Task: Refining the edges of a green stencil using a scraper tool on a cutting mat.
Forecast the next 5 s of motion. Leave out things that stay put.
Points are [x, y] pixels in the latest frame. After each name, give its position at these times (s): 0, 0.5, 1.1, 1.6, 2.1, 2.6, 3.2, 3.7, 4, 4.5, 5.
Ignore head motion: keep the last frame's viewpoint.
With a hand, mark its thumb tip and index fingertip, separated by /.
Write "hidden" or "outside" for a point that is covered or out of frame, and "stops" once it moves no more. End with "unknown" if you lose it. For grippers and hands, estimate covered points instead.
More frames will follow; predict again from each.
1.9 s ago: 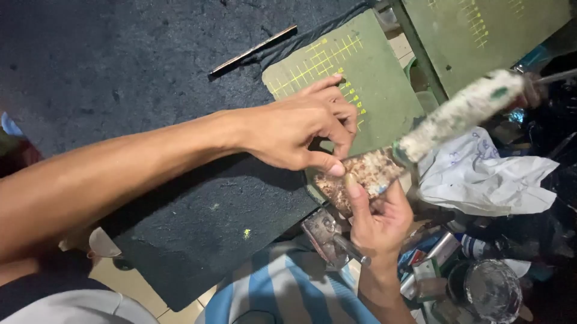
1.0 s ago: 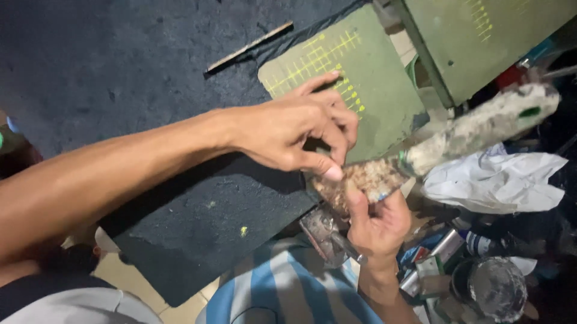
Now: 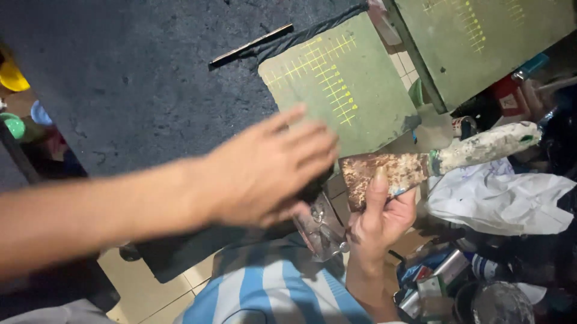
rusty scraper with paint-crusted handle: [438, 161] [436, 160] [432, 156] [416, 153] [422, 159] [409, 148] [412, 123] [395, 113] [356, 105] [339, 105] [342, 106]
left hand: [310, 217]/[341, 155] [280, 210]/[307, 179] [283, 207]/[301, 183] [289, 205]/[297, 190] [282, 208]/[303, 178] [288, 201]/[300, 179] [288, 197]/[284, 199] [289, 205]/[292, 191] [287, 210]/[286, 196] [281, 203]/[277, 200] [280, 201]/[276, 198]
right hand: [382, 176]/[393, 162] [375, 173]/[374, 184] [371, 172]/[372, 198] [354, 172]/[359, 190] [356, 176]/[359, 188] [359, 170]/[367, 159] [362, 164]/[385, 149] [334, 156]/[363, 134] [315, 156]/[344, 136] [308, 165]/[338, 133] [311, 161]/[338, 135]

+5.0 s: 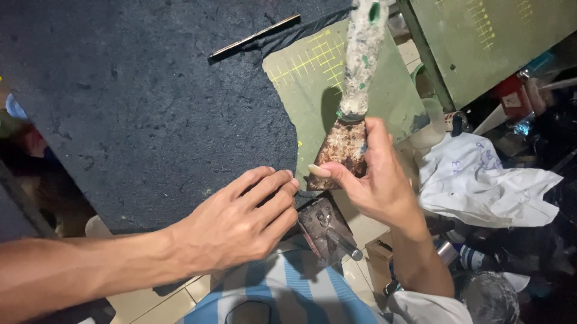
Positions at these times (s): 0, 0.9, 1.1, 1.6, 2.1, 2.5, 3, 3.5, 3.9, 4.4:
rusty scraper with paint-crusted handle: [353, 108] [362, 109] [360, 110] [368, 111] [367, 111] [362, 113] [367, 111] [369, 114] [365, 116] [370, 112]
right hand: [319, 166]/[348, 139] [324, 167]/[356, 146] [322, 168]/[353, 147] [326, 163]/[363, 148] [327, 167]/[353, 139] [324, 168]/[362, 153] [326, 163]/[359, 145] [330, 165]/[358, 142] [326, 169]/[360, 154] [329, 164]/[363, 151]

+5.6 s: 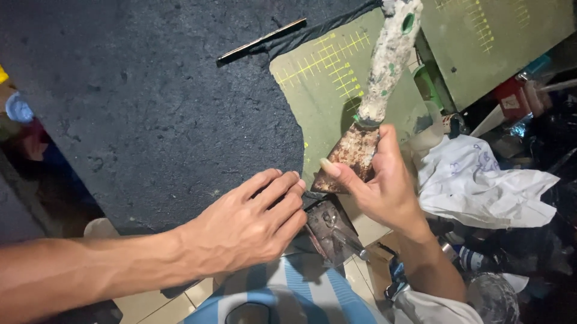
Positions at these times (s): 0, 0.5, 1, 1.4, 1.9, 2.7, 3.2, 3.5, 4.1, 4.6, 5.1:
rusty scraper with paint-crusted handle: [371, 114] [374, 115] [374, 116] [375, 119] [447, 134] [405, 174] [389, 175] [387, 184] [416, 181] [386, 180] [390, 179]
left hand: [297, 213]/[293, 211] [299, 214]/[295, 208] [301, 214]/[295, 207] [299, 212]/[301, 200] [299, 212]/[317, 190] [300, 240]/[290, 137] [283, 230]/[290, 142] [281, 221]/[290, 144] [287, 231]/[288, 143] stops
right hand: [327, 163]/[365, 151] [329, 164]/[371, 156] [329, 167]/[370, 155] [333, 168]/[361, 146] [393, 172]/[415, 136] [356, 177]/[335, 171] [337, 178]/[321, 174] [329, 173]/[316, 175] [363, 187]/[340, 180] [328, 178]/[317, 177] [328, 177]/[315, 176]

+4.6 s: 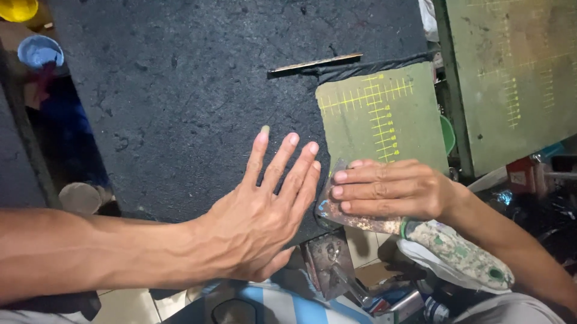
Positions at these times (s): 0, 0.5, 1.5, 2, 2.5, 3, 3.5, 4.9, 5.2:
rusty scraper with paint-crusted handle: [411, 229] [417, 229] [403, 233] [435, 252] [428, 226] [425, 227] [454, 170] [394, 151] [400, 150]
left hand: [289, 247]/[317, 167] [288, 250]/[318, 167] [293, 226]/[318, 181] [298, 254]/[322, 179] [302, 221]/[326, 187] [301, 244]/[325, 187] [298, 259]/[325, 191] [297, 258]/[315, 182] [297, 255]/[314, 189]
right hand: [348, 210]/[341, 207] [350, 210]/[340, 206] [347, 211]/[335, 209] [372, 234]/[355, 219] [364, 210]/[354, 202] [365, 213]/[352, 205] [399, 208]/[407, 207] [352, 201]/[374, 170] [353, 192]/[387, 183]

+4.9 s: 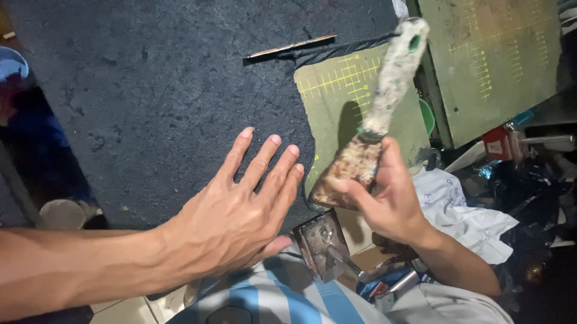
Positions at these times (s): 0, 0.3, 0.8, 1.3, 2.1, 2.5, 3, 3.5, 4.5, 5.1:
rusty scraper with paint-crusted handle: [374, 128] [380, 127] [375, 129] [384, 132] [397, 134] [383, 135] [375, 139] [387, 136] [433, 147] [388, 141]
left hand: [290, 243]/[300, 166] [290, 241]/[300, 172] [289, 240]/[299, 174] [289, 246]/[302, 179] [291, 255]/[297, 180] [291, 251]/[298, 179] [293, 248]/[308, 177] [290, 248]/[304, 176] [283, 247]/[307, 195] [293, 216]/[293, 205]
right hand: [339, 182]/[357, 149] [339, 173]/[370, 161] [338, 181]/[369, 171] [340, 176]/[365, 158] [345, 177]/[368, 145] [338, 181]/[358, 157] [333, 188]/[354, 166] [341, 180]/[356, 140] [372, 188]/[403, 152] [339, 183]/[373, 172]

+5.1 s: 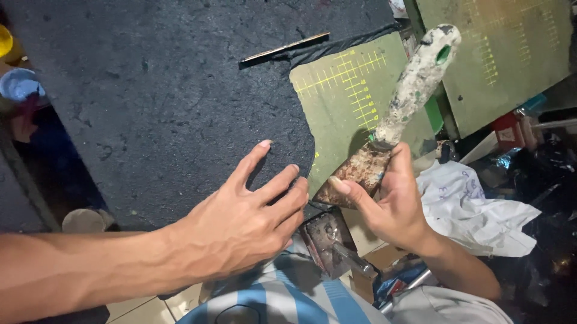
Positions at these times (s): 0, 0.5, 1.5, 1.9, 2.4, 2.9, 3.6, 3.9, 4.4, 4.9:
left hand: [294, 215]/[294, 204] [293, 216]/[293, 205] [293, 215]/[290, 210] [296, 231]/[295, 204] [297, 221]/[289, 209] [297, 222]/[289, 213] [297, 222]/[291, 209] [294, 217]/[289, 208] stops
right hand: [340, 181]/[373, 167] [335, 185]/[370, 168] [344, 180]/[374, 176] [342, 187]/[369, 179] [338, 179]/[372, 176] [339, 175]/[374, 175] [344, 177]/[378, 179] [338, 177]/[374, 179] [345, 179]/[376, 174] [340, 184]/[366, 172]

